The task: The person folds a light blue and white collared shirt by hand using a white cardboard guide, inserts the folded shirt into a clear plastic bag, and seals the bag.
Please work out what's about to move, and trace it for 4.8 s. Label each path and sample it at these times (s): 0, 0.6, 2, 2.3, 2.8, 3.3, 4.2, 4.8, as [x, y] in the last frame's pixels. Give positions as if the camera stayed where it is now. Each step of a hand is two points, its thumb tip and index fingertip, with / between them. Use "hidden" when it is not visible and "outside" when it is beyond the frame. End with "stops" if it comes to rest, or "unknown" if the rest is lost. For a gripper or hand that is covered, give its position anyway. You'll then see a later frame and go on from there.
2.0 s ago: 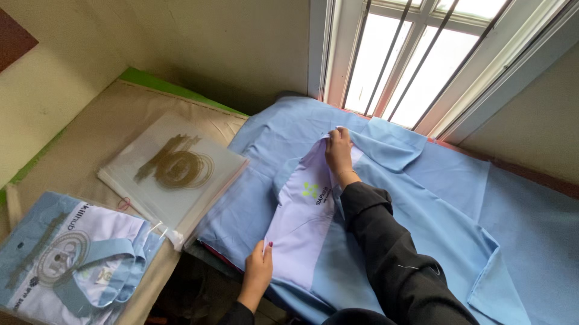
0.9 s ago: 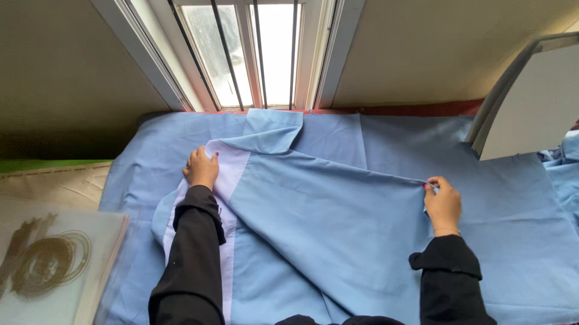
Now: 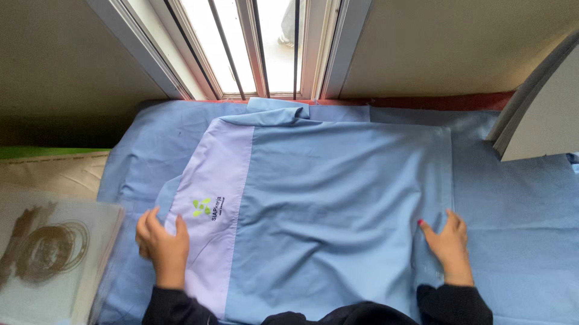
light blue and white collared shirt: [312, 217] [313, 225] [314, 223] [310, 227] [306, 227] [316, 227] stops
white cardboard guide: [547, 113] [547, 113] [547, 113] [547, 113] [547, 113] [547, 113] outside [333, 232]
left hand: [181, 220]/[156, 210] [174, 300]/[167, 303] [175, 217]/[153, 210] [179, 200]/[156, 192] [181, 200]/[162, 191] [200, 200]/[188, 187] [321, 233]/[316, 208] [272, 223]/[262, 205]
right hand: [420, 221]/[449, 208] [463, 278]/[470, 279] [463, 261]/[476, 242] [458, 223]/[461, 233] [442, 226]/[463, 231] [460, 198]/[483, 194] [547, 107]/[549, 102] [306, 287]/[307, 269]

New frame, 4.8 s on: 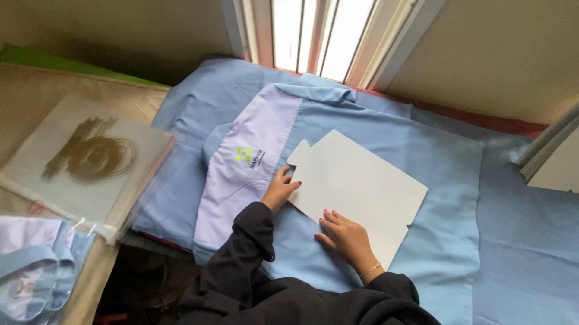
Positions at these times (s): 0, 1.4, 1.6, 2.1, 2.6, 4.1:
light blue and white collared shirt: [339, 203] [327, 197] [326, 197] [324, 197] [330, 197] [329, 196]
white cardboard guide: [355, 194] [281, 172] [275, 171] [269, 167] [264, 163] [274, 153]
left hand: [298, 180]/[290, 165] [207, 139]/[206, 129] [204, 138]/[206, 130] [208, 140]/[206, 128] [225, 151]/[215, 126] [199, 212]/[207, 215]
right hand: [319, 236]/[323, 222] [325, 194]/[330, 181] [320, 191]/[325, 179] [314, 189]/[321, 176] [303, 185]/[323, 177] [360, 309]/[356, 292]

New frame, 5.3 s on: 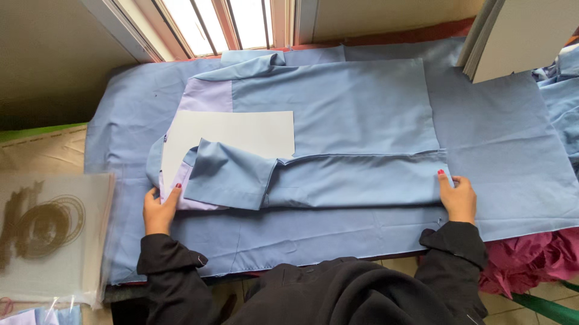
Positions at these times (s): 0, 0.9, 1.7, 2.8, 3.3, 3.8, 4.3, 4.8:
light blue and white collared shirt: [303, 144] [313, 149] [313, 149] [315, 152] [315, 149] [308, 164] [310, 170] [311, 171]
left hand: [180, 188]/[159, 189] [195, 181]/[188, 170] [212, 157]/[206, 157] [214, 121]/[209, 124] [211, 88]/[200, 93] [193, 122]/[189, 108] [181, 174]/[187, 166] [199, 158]/[185, 149]
right hand: [440, 172]/[455, 177] [400, 158]/[413, 142] [284, 167]/[289, 157] [296, 125]/[291, 113] [343, 75]/[340, 63] [406, 85]/[402, 85] [435, 139]/[429, 143] [332, 140]/[328, 133]

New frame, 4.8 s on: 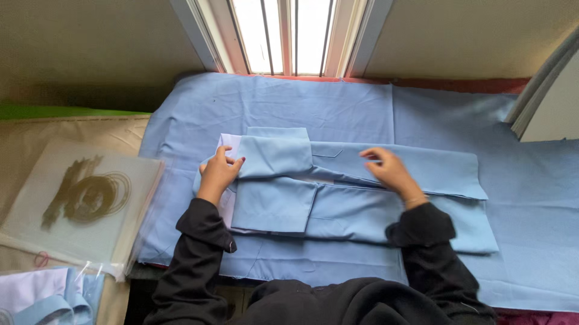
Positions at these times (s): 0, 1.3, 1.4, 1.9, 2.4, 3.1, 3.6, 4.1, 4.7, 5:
light blue and white collared shirt: [342, 191] [340, 184] [340, 184] [340, 184] [334, 182] [348, 180] [330, 182] [324, 186] [325, 181] [326, 181]
left hand: [241, 161]/[230, 151] [282, 184]/[276, 162] [283, 184]/[276, 163] [311, 179]/[307, 158] [333, 186]/[339, 180] [372, 192]/[368, 170] [436, 203]/[442, 180] [472, 160]/[449, 152] [439, 143]/[443, 136] [451, 160]/[448, 141]
right hand: [369, 165]/[365, 157] [291, 183]/[292, 165] [296, 184]/[299, 163] [453, 182]/[451, 171] [461, 149]/[470, 145] [445, 168]/[463, 155] [459, 186]/[467, 192] [445, 184]/[457, 176] [459, 206]/[471, 191] [449, 213]/[442, 195]

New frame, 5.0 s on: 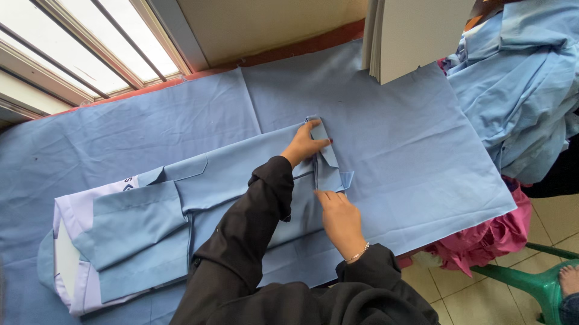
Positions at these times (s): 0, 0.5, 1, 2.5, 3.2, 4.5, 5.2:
light blue and white collared shirt: [199, 217] [200, 213] [195, 218] [200, 214] [200, 216] [165, 236] [148, 240]
left hand: [327, 140]/[319, 121] [330, 163]/[323, 141] [327, 146]/[323, 139] [334, 171]/[328, 167] [312, 157]/[313, 145] [115, 253]/[110, 248] [91, 299]/[67, 291]
right hand: [327, 206]/[316, 191] [342, 178]/[351, 171] [325, 158]/[325, 159] [329, 206]/[344, 191] [196, 252]/[188, 221] [81, 220]/[81, 216] [66, 216]/[78, 199]

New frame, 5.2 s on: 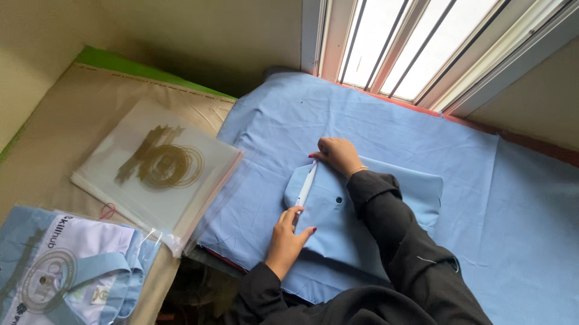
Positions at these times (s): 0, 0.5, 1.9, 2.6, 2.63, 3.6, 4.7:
light blue and white collared shirt: [362, 215] [360, 209] [393, 202] [396, 210] [396, 210] [396, 210] [399, 223]
clear plastic bag with gold logo: [158, 172] [158, 172] [158, 172] [158, 172] [160, 167] [347, 161] [324, 152]
left hand: [315, 228]/[300, 209] [309, 221]/[302, 221] [342, 206]/[337, 201] [244, 188]/[235, 174] [244, 188]/[238, 175] [367, 238]/[387, 228] [361, 195]/[357, 171]
right hand: [312, 156]/[322, 150] [339, 161]/[342, 148] [438, 231]/[442, 231] [439, 244]/[454, 235] [439, 244]/[453, 235] [409, 226]/[406, 216] [452, 203]/[468, 194]

